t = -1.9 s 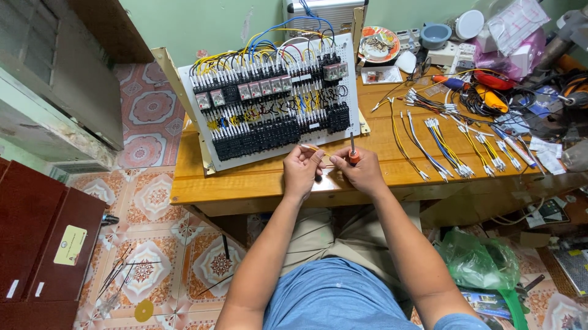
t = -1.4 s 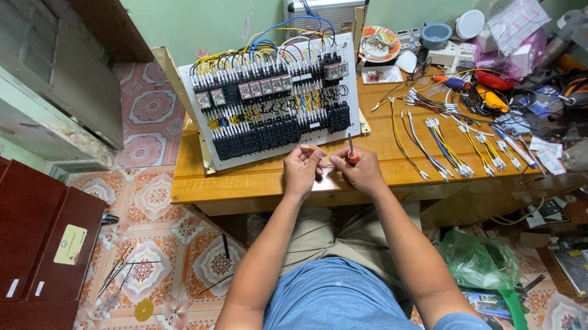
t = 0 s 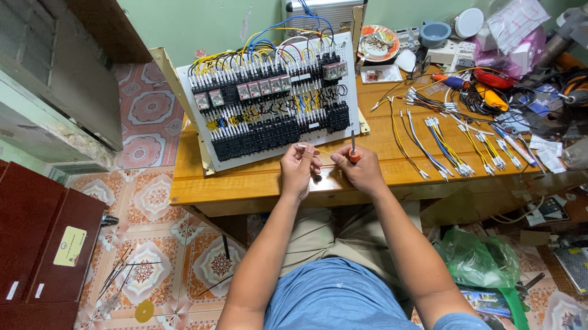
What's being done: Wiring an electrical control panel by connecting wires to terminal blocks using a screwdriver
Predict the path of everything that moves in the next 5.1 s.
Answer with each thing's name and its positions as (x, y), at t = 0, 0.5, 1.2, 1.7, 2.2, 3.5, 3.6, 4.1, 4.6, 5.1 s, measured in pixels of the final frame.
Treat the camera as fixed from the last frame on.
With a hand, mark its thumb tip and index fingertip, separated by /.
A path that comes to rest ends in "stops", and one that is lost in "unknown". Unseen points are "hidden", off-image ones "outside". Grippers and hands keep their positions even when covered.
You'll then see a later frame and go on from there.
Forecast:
orange and blue screwdriver: (354, 154) (354, 153) (356, 153) (343, 155) (343, 153) (437, 83) (439, 83) (444, 81) (431, 100) (365, 104)
left hand: (310, 143)/(311, 148) (305, 143)/(308, 148) (308, 144)/(309, 147) (313, 146)/(312, 147) (323, 151)/(319, 148) (325, 154)/(323, 154) (324, 154)/(323, 154) (325, 153)/(323, 156) (320, 152)/(319, 151) (229, 118)/(228, 114)
right hand: (333, 155)/(335, 156) (333, 154)/(335, 155) (335, 153)/(337, 153) (334, 156)/(335, 150) (338, 156)/(343, 153) (435, 99)/(436, 97) (436, 98)/(439, 98) (437, 92)/(442, 92) (439, 115)/(442, 98) (370, 105)/(378, 96)

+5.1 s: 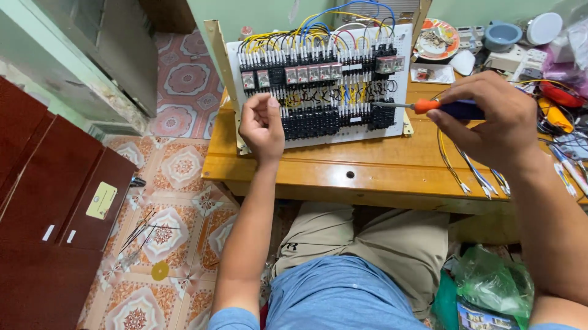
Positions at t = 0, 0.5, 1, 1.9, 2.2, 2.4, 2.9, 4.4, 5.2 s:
orange and blue screwdriver: (423, 106) (305, 95) (291, 89) hidden hidden hidden hidden hidden hidden
left hand: (275, 102)/(274, 98) (289, 106)/(287, 103) (295, 107)/(286, 103) (279, 105)/(276, 103) (279, 106)/(277, 105) (280, 106)/(279, 105) (282, 108)/(282, 108) (275, 109)/(276, 98) (274, 105)/(278, 106)
right hand: (428, 108)/(440, 100) (308, 98)/(312, 94) (297, 91)/(298, 91) (269, 100)/(255, 97) (268, 107)/(257, 107) (270, 111)/(265, 108) (269, 107)/(269, 105) (277, 99)/(268, 95) (284, 98)/(288, 98)

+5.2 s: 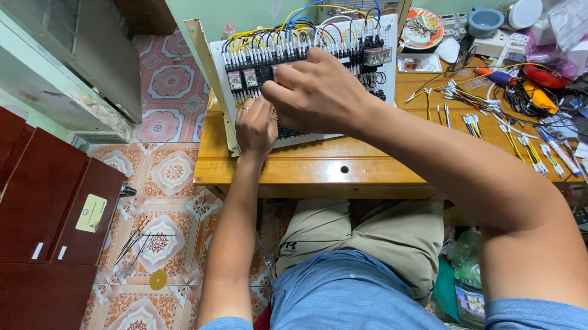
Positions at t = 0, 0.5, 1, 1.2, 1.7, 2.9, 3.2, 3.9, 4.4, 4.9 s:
orange and blue screwdriver: hidden (300, 106) (292, 115) (288, 117) hidden hidden hidden hidden hidden hidden
short yellow wire with white ends: hidden (280, 97) (279, 97) (280, 97) (280, 96) (280, 92) (267, 92) stops
left hand: (267, 104)/(272, 104) (276, 104)/(278, 96) (278, 104)/(280, 97) (277, 105)/(280, 97) (278, 104)/(280, 97) (281, 104)/(280, 90) (276, 102)/(273, 86) stops
right hand: (279, 97)/(284, 96) (301, 105)/(308, 98) (293, 120)/(297, 109) (291, 122)/(297, 113) (286, 125)/(294, 118) (280, 143)/(272, 140) (284, 140)/(270, 133) (278, 139)/(274, 127) (278, 134)/(271, 120) (282, 138)/(270, 121)

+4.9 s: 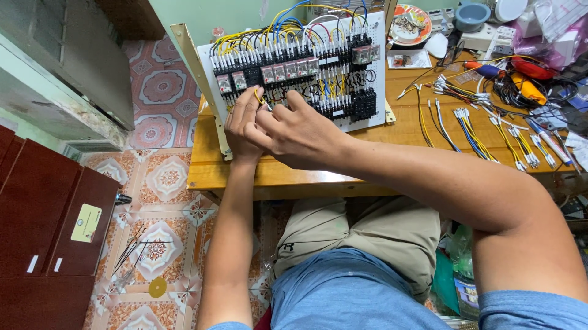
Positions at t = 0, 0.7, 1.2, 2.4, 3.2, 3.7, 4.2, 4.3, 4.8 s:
orange and blue screwdriver: hidden hidden (353, 128) (373, 154) (359, 154) (358, 160) stops
short yellow wire with white ends: (257, 94) (257, 95) (296, 116) (344, 156) (343, 152) (340, 152) (339, 154) stops
left hand: (267, 103)/(262, 88) (265, 103)/(261, 89) (286, 119)/(294, 111) (332, 149)/(329, 149) (339, 148)/(333, 145) (336, 145)/(331, 145) (340, 148)/(334, 148) (338, 147)/(332, 147) (341, 153)/(338, 150)
right hand: (273, 138)/(259, 123) (268, 144)/(263, 131) (339, 147)/(342, 123) (355, 167)/(356, 163) (355, 153)/(355, 150) (351, 157)/(352, 157) stops

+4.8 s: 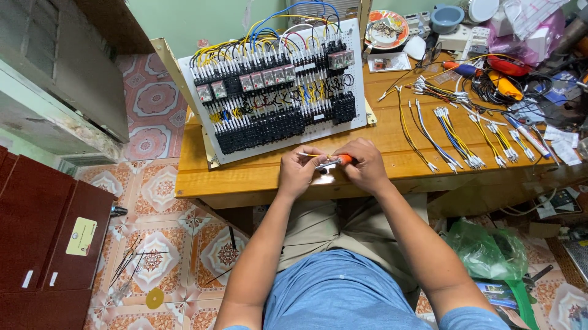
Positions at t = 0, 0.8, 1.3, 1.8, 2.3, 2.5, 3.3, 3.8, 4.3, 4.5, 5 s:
left hand: (324, 155)/(320, 152) (323, 153)/(319, 151) (320, 151)/(315, 152) (318, 153)/(314, 154) (315, 151)/(310, 148) (315, 151)/(308, 148) (317, 152)/(311, 148) (324, 156)/(321, 151) (321, 153)/(319, 150) (324, 157)/(324, 152) (320, 153)/(318, 150)

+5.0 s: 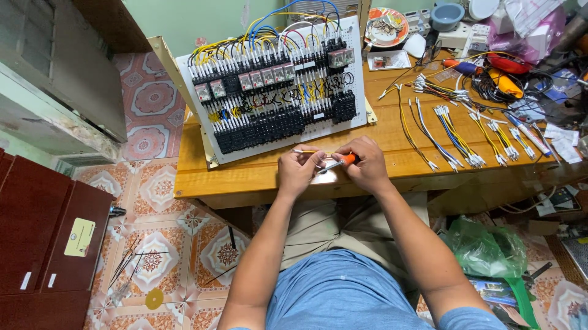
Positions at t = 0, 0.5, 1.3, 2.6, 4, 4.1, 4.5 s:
orange and blue screwdriver: (346, 159) (348, 158) (356, 155) (492, 161) (535, 159) (538, 156) (497, 140)
left hand: (321, 153)/(319, 149) (315, 147)/(314, 145) (319, 150)/(316, 150) (327, 158)/(320, 150) (324, 157)/(320, 154) (323, 156)/(320, 154) (280, 131)/(275, 124)
right hand: (334, 156)/(337, 155) (334, 155)/(336, 154) (342, 144)/(346, 148) (466, 159)/(471, 151) (514, 160)/(524, 159) (515, 155)/(532, 149) (499, 158)/(512, 139)

